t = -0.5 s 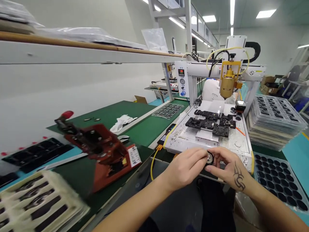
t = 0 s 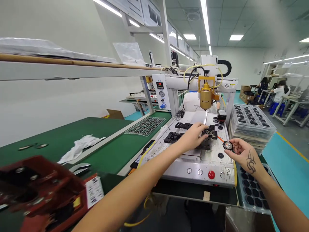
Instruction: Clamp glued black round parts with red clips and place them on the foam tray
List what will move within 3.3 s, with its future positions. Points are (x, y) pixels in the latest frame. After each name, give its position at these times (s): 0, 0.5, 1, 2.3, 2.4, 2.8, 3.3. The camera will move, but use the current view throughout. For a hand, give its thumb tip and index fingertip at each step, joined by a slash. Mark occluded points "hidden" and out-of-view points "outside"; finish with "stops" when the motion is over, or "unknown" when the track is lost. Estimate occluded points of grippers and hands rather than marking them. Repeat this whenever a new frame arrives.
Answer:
black round part with metal center: (228, 146) (238, 143) (215, 132) (210, 133) stops
black round part with metal center: hidden (212, 132) (209, 123) (179, 173) (175, 183) (162, 211) (167, 214)
left hand: (208, 136)/(210, 130) (213, 134)/(211, 132) (210, 127)/(209, 123) (177, 183)/(182, 166) (173, 191)/(178, 176) (161, 220)/(166, 202) (170, 230)/(171, 203)
right hand: (224, 150)/(227, 144) (235, 147)/(237, 142) (213, 136)/(215, 132) (210, 133)/(211, 132) (217, 134)/(216, 135) (225, 173)/(231, 175) (220, 156)/(224, 156)

